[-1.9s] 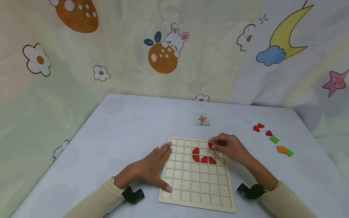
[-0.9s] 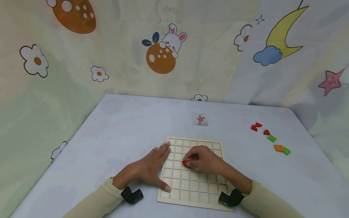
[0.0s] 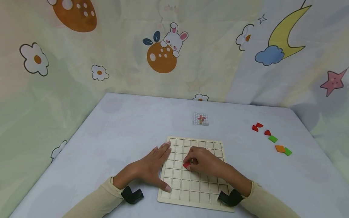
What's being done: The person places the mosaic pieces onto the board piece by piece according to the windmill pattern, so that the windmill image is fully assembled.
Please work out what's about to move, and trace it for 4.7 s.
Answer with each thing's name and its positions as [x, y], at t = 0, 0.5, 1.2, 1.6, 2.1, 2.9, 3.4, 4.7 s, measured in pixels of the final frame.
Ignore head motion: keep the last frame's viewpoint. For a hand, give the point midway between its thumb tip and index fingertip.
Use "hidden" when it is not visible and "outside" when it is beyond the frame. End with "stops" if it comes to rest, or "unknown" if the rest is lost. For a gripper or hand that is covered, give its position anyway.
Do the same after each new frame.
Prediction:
red quarter-circle tile: [255, 128] [255, 128] [255, 128] [255, 128] [255, 128] [253, 127] [253, 127] [241, 130]
right hand: [186, 167] [186, 168] [190, 153] [202, 142] [225, 126] [254, 124] [257, 127] [245, 129]

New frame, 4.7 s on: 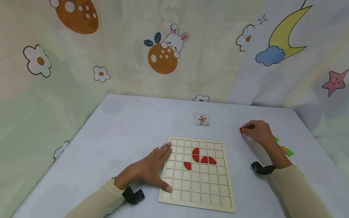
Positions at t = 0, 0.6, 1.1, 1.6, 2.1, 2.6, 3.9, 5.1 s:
red quarter-circle tile: [242, 130] [229, 132] [216, 142] [203, 161] [196, 166] stops
right hand: [245, 130] [232, 132] [218, 143] [204, 160] [197, 167] [197, 167] [205, 155] [243, 126]

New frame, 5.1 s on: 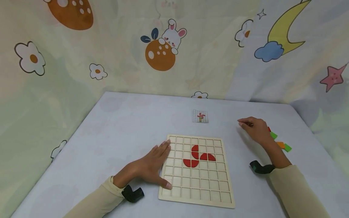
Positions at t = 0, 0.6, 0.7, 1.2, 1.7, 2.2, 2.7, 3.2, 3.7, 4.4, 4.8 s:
red quarter-circle tile: hidden [259, 122] [260, 121] [261, 120] [261, 120] [259, 120] [245, 120] [229, 128] [217, 142] [206, 162] [203, 165]
right hand: [242, 123] [261, 116] [263, 117] [264, 122] [265, 121] [264, 117] [249, 118] [230, 126] [218, 139] [205, 161] [203, 164]

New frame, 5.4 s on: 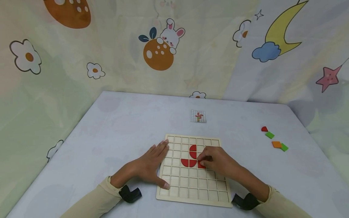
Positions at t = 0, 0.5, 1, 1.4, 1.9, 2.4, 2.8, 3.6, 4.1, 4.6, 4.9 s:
red quarter-circle tile: [264, 129] [264, 129] [264, 129] [264, 129] [264, 129] [264, 129] [264, 128] [265, 127] [266, 125] [254, 127] [244, 128]
right hand: [200, 164] [203, 158] [220, 143] [233, 135] [246, 127] [262, 121] [267, 127] [267, 128] [270, 122] [257, 126] [247, 126]

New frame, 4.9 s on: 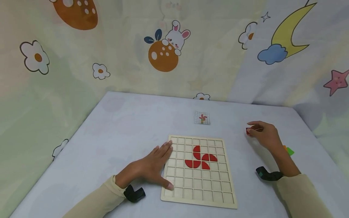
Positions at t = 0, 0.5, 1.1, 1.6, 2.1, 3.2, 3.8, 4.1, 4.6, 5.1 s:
red quarter-circle tile: [249, 131] [240, 137] [224, 148] [213, 158] [207, 175] stops
right hand: [251, 129] [242, 137] [225, 147] [213, 158] [207, 175] [206, 174] [206, 174] [210, 166] [241, 138] [261, 132]

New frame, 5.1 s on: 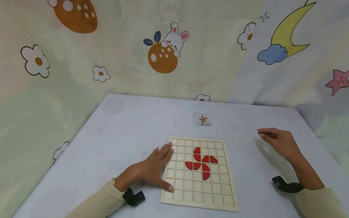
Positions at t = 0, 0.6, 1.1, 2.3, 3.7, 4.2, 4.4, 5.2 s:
green square tile: [275, 141] [275, 141] [277, 140] [259, 139] [211, 160] [199, 173] stops
right hand: [262, 133] [277, 136] [283, 141] [264, 138] [214, 159] [200, 171] [198, 175] [203, 172]

